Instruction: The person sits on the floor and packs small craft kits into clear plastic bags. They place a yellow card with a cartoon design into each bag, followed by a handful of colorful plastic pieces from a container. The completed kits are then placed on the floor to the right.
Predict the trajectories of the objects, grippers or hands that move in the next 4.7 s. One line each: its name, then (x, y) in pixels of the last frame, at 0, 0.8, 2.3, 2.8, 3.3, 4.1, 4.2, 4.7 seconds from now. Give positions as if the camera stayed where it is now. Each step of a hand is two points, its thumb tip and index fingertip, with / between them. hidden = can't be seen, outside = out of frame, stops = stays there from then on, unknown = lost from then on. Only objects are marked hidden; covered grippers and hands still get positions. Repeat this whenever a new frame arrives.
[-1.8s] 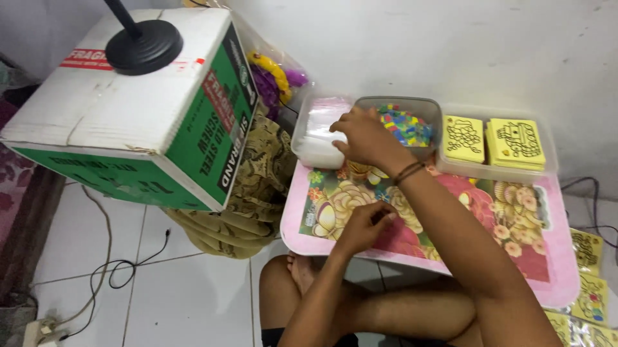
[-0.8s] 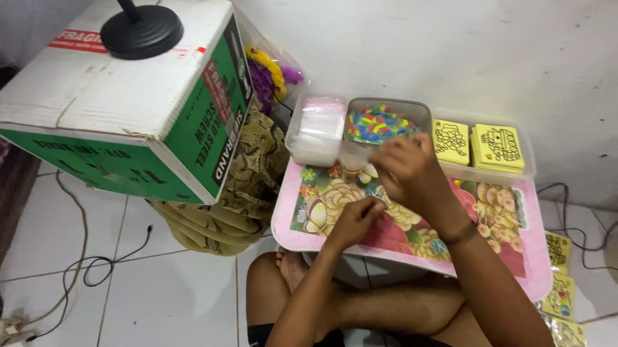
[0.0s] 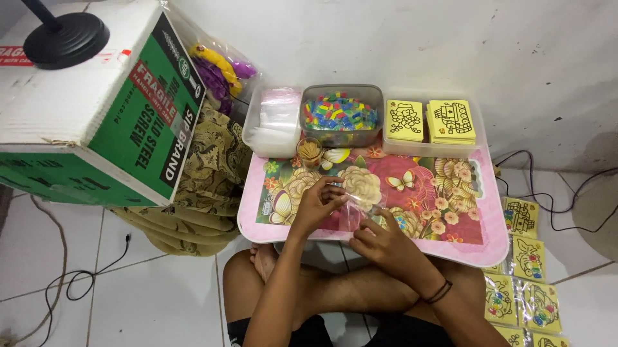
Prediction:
clear plastic bag: (353, 207) (357, 193) (359, 190) (355, 196) (361, 194) (359, 193) stops
yellow card with tank drawing: (451, 120) (451, 120) (451, 120) (451, 120) (449, 119) (410, 157) (400, 164) (387, 175)
right hand: (355, 240)/(354, 244) (366, 197)/(372, 158) (373, 185)/(365, 198) (434, 143)/(430, 137) (455, 138)/(445, 127) (443, 174)/(435, 161) (423, 178)/(423, 167) (409, 183)/(419, 166)

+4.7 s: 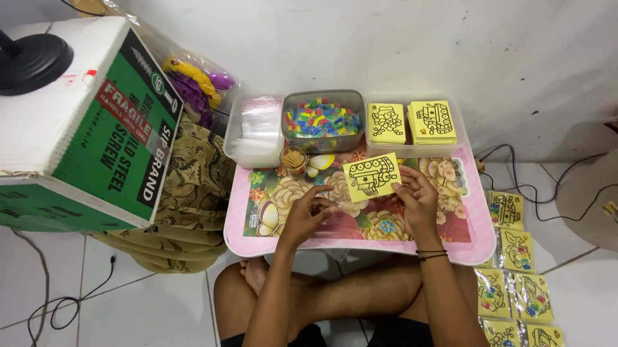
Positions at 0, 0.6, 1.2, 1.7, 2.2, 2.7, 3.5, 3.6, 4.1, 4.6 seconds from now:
clear plastic bag: (340, 200) (344, 201) (352, 206) (356, 197) (352, 202) (361, 189) (357, 190) (356, 192) stops
yellow card with tank drawing: (372, 177) (367, 193) (348, 212) (352, 197) (346, 207) (350, 192) (347, 193) stops
small bunch of colorful plastic pieces: hidden hidden hidden hidden hidden hidden hidden hidden (340, 111) (412, 156)
left hand: (336, 212)/(333, 190) (335, 211)/(334, 190) (339, 213)/(338, 189) (333, 210)/(334, 191) (337, 210)/(338, 187) (335, 204)/(335, 200) (330, 200)/(329, 206) stops
right hand: (393, 184)/(402, 167) (389, 189)/(391, 172) (370, 209)/(368, 194) (377, 194)/(379, 183) (370, 206)/(369, 191) (376, 195)/(379, 183) (413, 131)/(413, 141) (364, 114)/(361, 104) (345, 115)/(343, 115) (426, 154)/(428, 148)

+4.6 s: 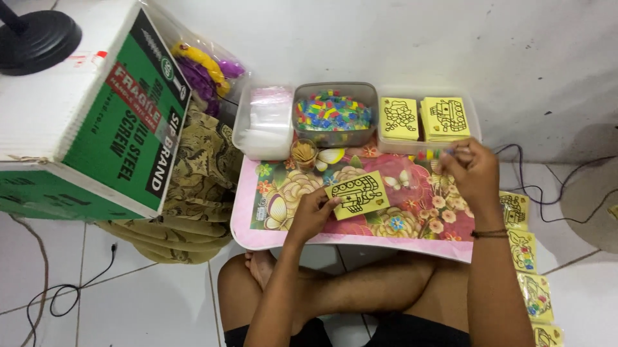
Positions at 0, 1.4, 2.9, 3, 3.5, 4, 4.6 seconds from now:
clear plastic bag: (367, 193) (365, 200) (356, 202) (357, 200) (360, 205) stops
yellow card with tank drawing: (357, 196) (356, 201) (345, 203) (347, 201) (350, 206) stops
small bunch of colorful plastic pieces: (428, 155) (384, 198) (356, 200) (356, 199) (349, 196) stops
left hand: (338, 200)/(339, 205) (339, 202)/(340, 205) (341, 199)/(337, 182) (341, 197)/(336, 181) (341, 199)/(341, 187) stops
right hand: (443, 154)/(446, 148) (364, 201)/(368, 186) (368, 206)/(368, 196) (368, 204)/(370, 198) stops

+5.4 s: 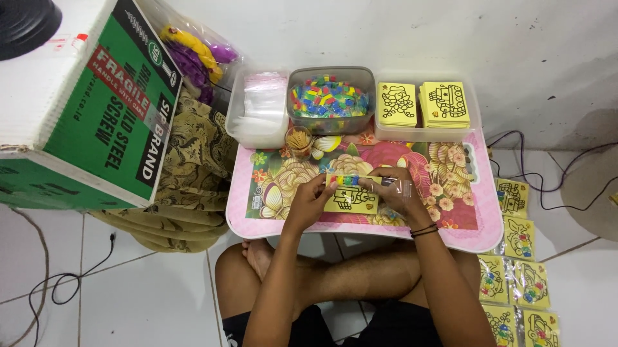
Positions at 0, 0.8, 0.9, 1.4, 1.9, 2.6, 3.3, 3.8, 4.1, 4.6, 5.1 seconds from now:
clear plastic bag: (360, 193) (357, 183) (355, 184) (355, 188) (352, 189) (350, 184) (348, 180) (348, 182) (347, 184) (337, 170) (352, 200)
yellow card with tank drawing: (351, 194) (348, 185) (348, 185) (346, 190) (345, 191) (342, 185) (338, 181) (339, 183) (340, 185) (336, 171) (352, 201)
small bunch of colorful plastic pieces: (345, 180) (339, 172) (337, 173) (338, 173) (340, 174) (332, 172) (328, 169) (330, 171) (331, 172) (323, 160) (344, 208)
wooden toothpick: hidden hidden hidden hidden (302, 143) (418, 166) (389, 180) (361, 181) hidden hidden hidden
left hand: (333, 185)/(339, 182) (325, 178)/(330, 180) (327, 178)/(330, 181) (328, 183)/(329, 186) (330, 180)/(325, 192) (320, 176)/(321, 183) (315, 174)/(322, 177) (317, 175)/(322, 178) (318, 176)/(324, 176) (313, 169)/(319, 162) (334, 193)/(324, 160)
right hand: (360, 185)/(365, 184) (412, 150)/(399, 151) (412, 154)/(417, 138) (316, 146)/(306, 140) (308, 142)/(306, 141) (423, 166)/(427, 163) (403, 181)/(402, 177) (359, 192)/(361, 186) (356, 196)/(354, 190) (364, 182)/(391, 141) (374, 184)/(394, 150)

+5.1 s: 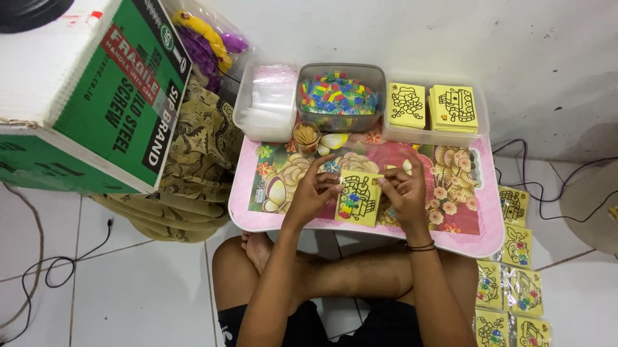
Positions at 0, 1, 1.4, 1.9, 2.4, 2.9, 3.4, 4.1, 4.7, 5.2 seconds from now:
clear plastic bag: (357, 197) (360, 203) (362, 200) (362, 204) (365, 207) (363, 206) (365, 191) (413, 165) (473, 190) (574, 266)
yellow card with tank drawing: (357, 198) (360, 204) (362, 201) (362, 205) (365, 208) (363, 207) (365, 191) (413, 166) (473, 191) (574, 266)
small bunch of colorful plastic pieces: (349, 204) (350, 210) (352, 207) (352, 213) (356, 216) (354, 214) (355, 199) (408, 172) (464, 198) (560, 269)
left hand: (339, 188)/(331, 155) (345, 196)/(344, 169) (347, 194)/(337, 162) (339, 187)/(341, 182) (342, 189)/(343, 184) (341, 187)/(342, 187) (330, 174)/(337, 172) (336, 179)/(344, 182) (336, 179)/(341, 184) (335, 183)/(338, 184)
right hand: (380, 181)/(402, 148) (372, 187)/(374, 178) (373, 182)/(374, 185) (374, 185)/(375, 189) (375, 184)/(376, 189) (372, 183)/(377, 189) (383, 176)/(383, 185) (433, 165)/(429, 168) (505, 187)/(494, 188) (606, 265)/(597, 266)

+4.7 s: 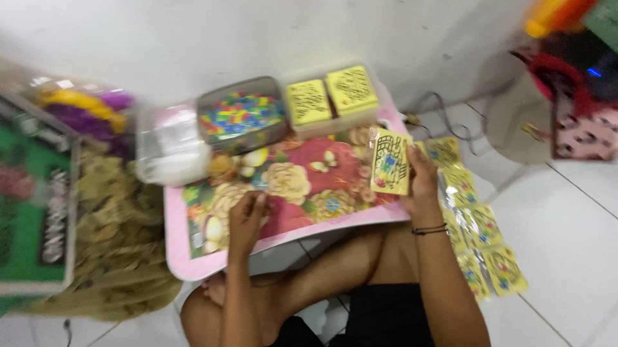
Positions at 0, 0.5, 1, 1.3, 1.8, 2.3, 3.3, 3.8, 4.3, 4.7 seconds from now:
clear plastic bag: (390, 161) (501, 196) (464, 185) (460, 186) (455, 184) (458, 175) hidden hidden hidden hidden
yellow card with tank drawing: (390, 162) (501, 196) (464, 185) (460, 186) (455, 184) (458, 175) hidden hidden hidden hidden
small bunch of colorful plastic pieces: (385, 171) (492, 202) (461, 193) (457, 192) hidden hidden hidden hidden hidden hidden
clear plastic bag: hidden hidden hidden hidden hidden hidden (157, 142) (167, 140) (165, 150) (245, 181)
left hand: (260, 196)/(268, 199) (263, 200)/(268, 200) (261, 201)/(266, 201) (258, 201)/(263, 202) (258, 201)/(263, 201) (265, 197)/(270, 195) (258, 197)/(263, 199) (254, 200)/(259, 198) (258, 197)/(264, 200) (213, 192)/(253, 185)
right hand: (414, 150)/(406, 154) (524, 185)/(518, 189) (474, 172)/(476, 179) (472, 176)/(480, 166) (450, 188)/(451, 179) (464, 159)/(468, 138) (175, 149)/(171, 142) (182, 149)/(176, 147) (185, 155)/(179, 150) (287, 209)/(278, 210)

